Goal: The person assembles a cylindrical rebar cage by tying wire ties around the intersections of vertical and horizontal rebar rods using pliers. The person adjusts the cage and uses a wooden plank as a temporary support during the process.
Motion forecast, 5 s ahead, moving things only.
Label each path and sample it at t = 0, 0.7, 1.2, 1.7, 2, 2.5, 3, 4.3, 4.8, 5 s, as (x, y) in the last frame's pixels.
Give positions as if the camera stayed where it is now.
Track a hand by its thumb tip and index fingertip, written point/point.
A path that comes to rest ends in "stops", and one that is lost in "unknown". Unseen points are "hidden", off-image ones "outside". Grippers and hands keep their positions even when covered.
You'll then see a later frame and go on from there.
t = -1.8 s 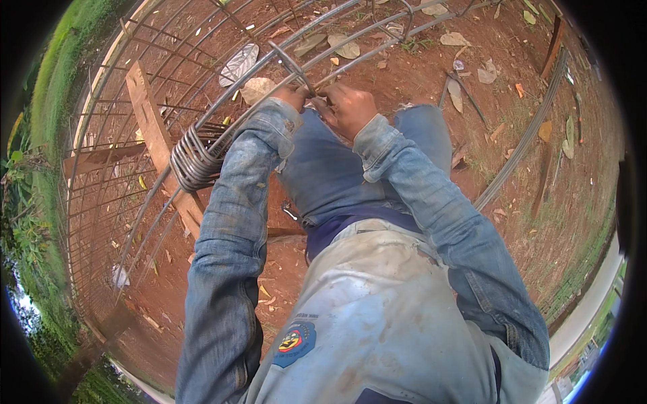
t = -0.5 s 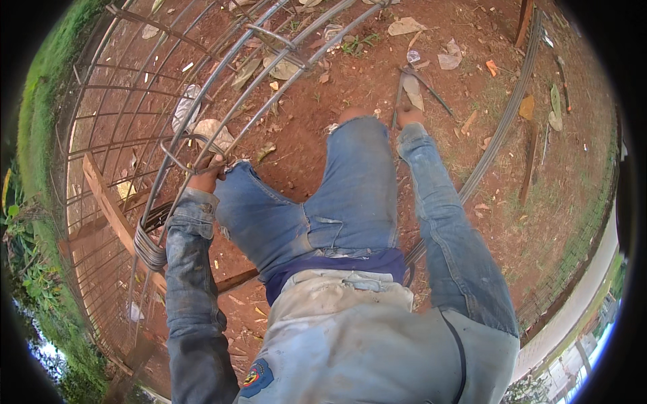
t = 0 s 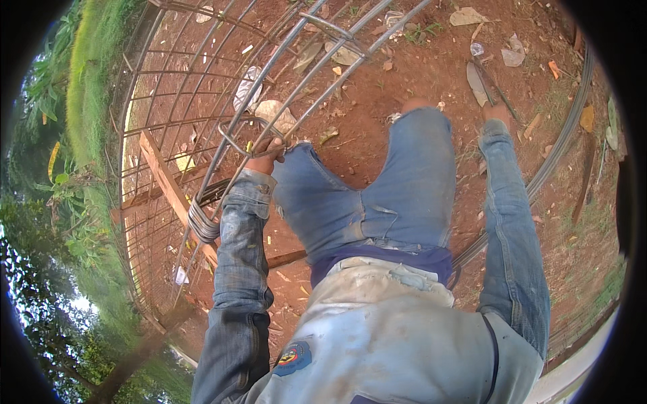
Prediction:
long green-handled pliers: (489, 86) (401, 184) (327, 191) (313, 191) (321, 185) (332, 176) (331, 172) (329, 168) (344, 135) (345, 133)
left hand: (280, 137)/(284, 145) (295, 118)/(295, 119) (299, 116)/(293, 119) (302, 114)/(300, 117) (306, 114)/(304, 124) (299, 118)/(297, 133) (296, 119)/(297, 128) (295, 122)/(294, 130) (291, 123)/(291, 135) (294, 126)/(292, 136)
right hand: (486, 102)/(495, 107) (427, 199)/(440, 193) (386, 220)/(382, 207) (365, 217)/(369, 201) (359, 204)/(366, 195) (365, 178)/(369, 187) (369, 209)/(368, 184) (369, 205)/(374, 170) (398, 140)/(384, 117) (397, 135)/(384, 114)

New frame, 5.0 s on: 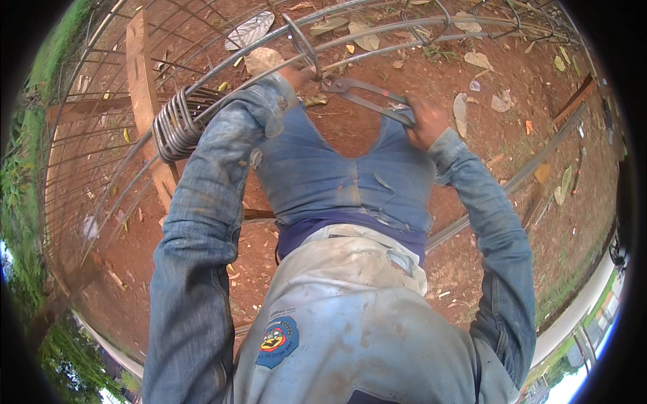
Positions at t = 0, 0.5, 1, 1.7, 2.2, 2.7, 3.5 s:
long green-handled pliers: (368, 97) (364, 97) (349, 127) (348, 124) (341, 125) (351, 139) (339, 128)
left hand: (320, 70)/(306, 80) (312, 71)/(302, 74) (314, 71)/(302, 75) (353, 92)/(348, 107) (344, 102)/(346, 109) (357, 104)/(352, 115) (352, 105)/(349, 121)
right hand: (408, 119)/(406, 96) (406, 122)/(407, 97) (377, 156)/(353, 173) (356, 162)/(366, 144) (353, 163)/(358, 156) (363, 175)/(351, 177) (357, 186)/(349, 180)

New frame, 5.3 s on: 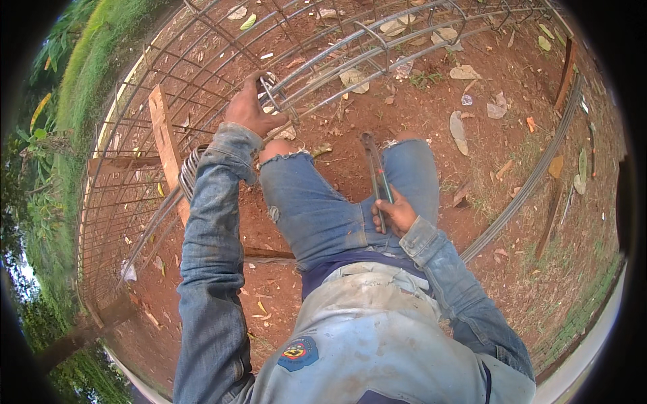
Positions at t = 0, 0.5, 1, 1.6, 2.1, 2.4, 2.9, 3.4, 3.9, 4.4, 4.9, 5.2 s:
long green-handled pliers: (377, 177) (381, 171) (459, 150) (462, 115) (420, 111) (421, 110) (420, 112) (417, 102) stops
wooden plank: (174, 177) (174, 177) (174, 177) (174, 177) (174, 177) (174, 177) (174, 177) (174, 177) (174, 177) (174, 177) (143, 195) (147, 192)
narrow rebar cage: (278, 99) (278, 99) (291, 98) (286, 95) (279, 99) (284, 98) (287, 94) (292, 97) stops
left hand: (286, 114)/(262, 75) (221, 107)/(211, 89) (160, 204)/(159, 201) (174, 206)/(167, 212) (168, 209)/(164, 215) (169, 205)/(168, 218) (170, 200)/(173, 220) (172, 208)/(176, 222) (193, 234)/(202, 236) (201, 227)/(212, 227) (198, 218)/(208, 215) (203, 214)/(210, 212)
right hand: (378, 203)/(380, 181) (382, 198)/(384, 179) (452, 175)/(456, 165) (455, 131)/(469, 117) (405, 143)/(411, 133) (407, 140)/(412, 134) (408, 140)/(413, 134) (323, 134)/(317, 139) (316, 70)/(292, 75) (317, 144)/(316, 148) (252, 68)/(219, 75) (266, 65)/(229, 72)

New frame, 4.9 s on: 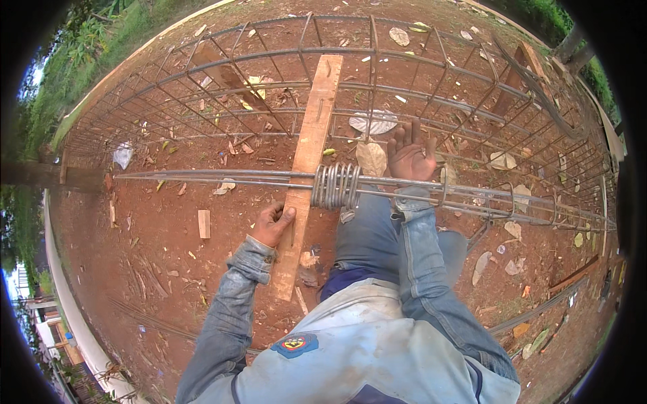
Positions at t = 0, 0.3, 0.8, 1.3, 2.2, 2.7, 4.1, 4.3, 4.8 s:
wooden plank: (305, 174) (306, 171) (301, 176) (242, 259) (297, 283) (316, 272) (354, 194) (354, 192) (358, 180)
narrow rebar cage: (443, 194) (443, 190) (449, 183) (453, 181) (448, 183) (445, 184) (445, 178) stops
left hand: (292, 209)/(293, 208) (297, 208)/(295, 206) (289, 201)/(296, 205) (225, 322)/(218, 311) (238, 340)/(235, 329) (262, 327)/(257, 322) (333, 216)/(326, 228) (338, 208)/(329, 214) (333, 205)/(328, 207)
right hand: (432, 140)/(413, 123) (444, 152)/(426, 134) (453, 145)/(439, 131) (453, 144)/(439, 130) (446, 145)/(432, 130) (445, 146)/(429, 131) (435, 142)/(428, 138) (436, 140)/(430, 136) (433, 140)/(424, 136)

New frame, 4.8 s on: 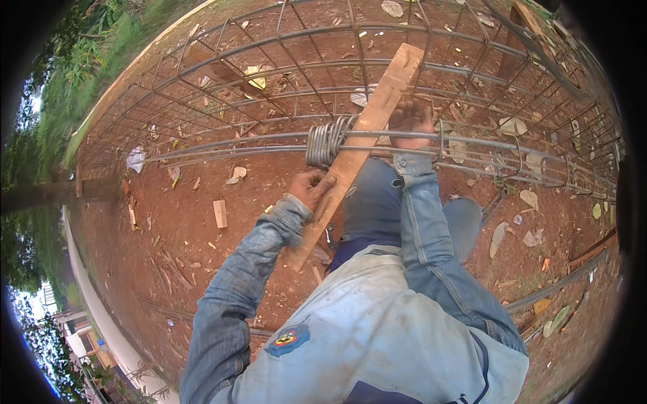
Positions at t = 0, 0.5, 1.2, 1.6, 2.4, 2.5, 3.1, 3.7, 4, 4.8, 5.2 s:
bunch of steel stirrups: (329, 142) (329, 142) (334, 143) (333, 140) (330, 141) (330, 142) (324, 145) (325, 145) (327, 142) (239, 153) (239, 153)
left hand: (333, 180)/(330, 184) (300, 171)/(290, 138) (328, 171)/(343, 114) (324, 169)/(333, 114) (319, 167)/(322, 118) (319, 167)/(321, 119) (297, 170)/(300, 122) (246, 166)/(242, 121) (215, 175)/(209, 130) (255, 166)/(259, 131) (325, 184)/(318, 173)
right hand: (430, 107)/(419, 103) (397, 158)/(391, 161) (347, 139)/(397, 94) (350, 144)/(398, 99) (376, 136)/(403, 141) (377, 135)/(405, 142) (377, 129)/(407, 147) (378, 129)/(410, 146) (372, 126)/(402, 142) (375, 125)/(403, 144) (383, 144)/(403, 150)

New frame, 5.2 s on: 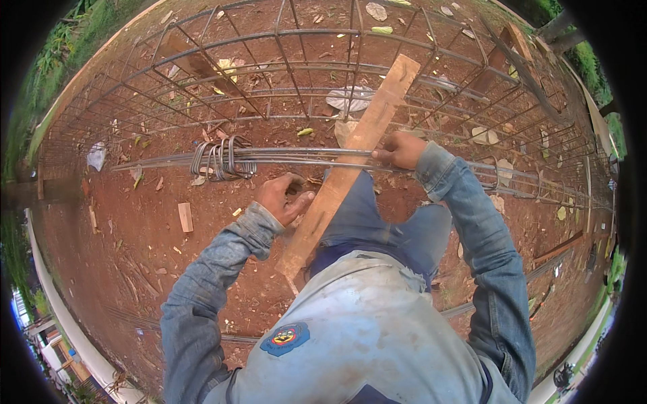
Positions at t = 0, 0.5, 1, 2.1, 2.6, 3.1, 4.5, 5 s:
wooden plank: (349, 167) (360, 179) (347, 182) (346, 194) (377, 162) stops
narrow rebar cage: (430, 162) (429, 163) (431, 160) (425, 161) (432, 175) (421, 158) (418, 153) (421, 149)
left hand: (311, 197)/(302, 184) (307, 226)/(315, 241) (316, 247)/(325, 242) (317, 260)/(322, 254) (353, 178)/(319, 139) (414, 154)/(358, 101) (356, 149)/(336, 148) (363, 153)/(336, 148)
right hand: (371, 157)/(388, 162) (377, 154)/(392, 157) (373, 143)/(392, 156) (374, 147)/(394, 152) (464, 148)/(470, 135) (417, 241)/(439, 230) (435, 154)/(442, 144) (430, 147)/(437, 140)

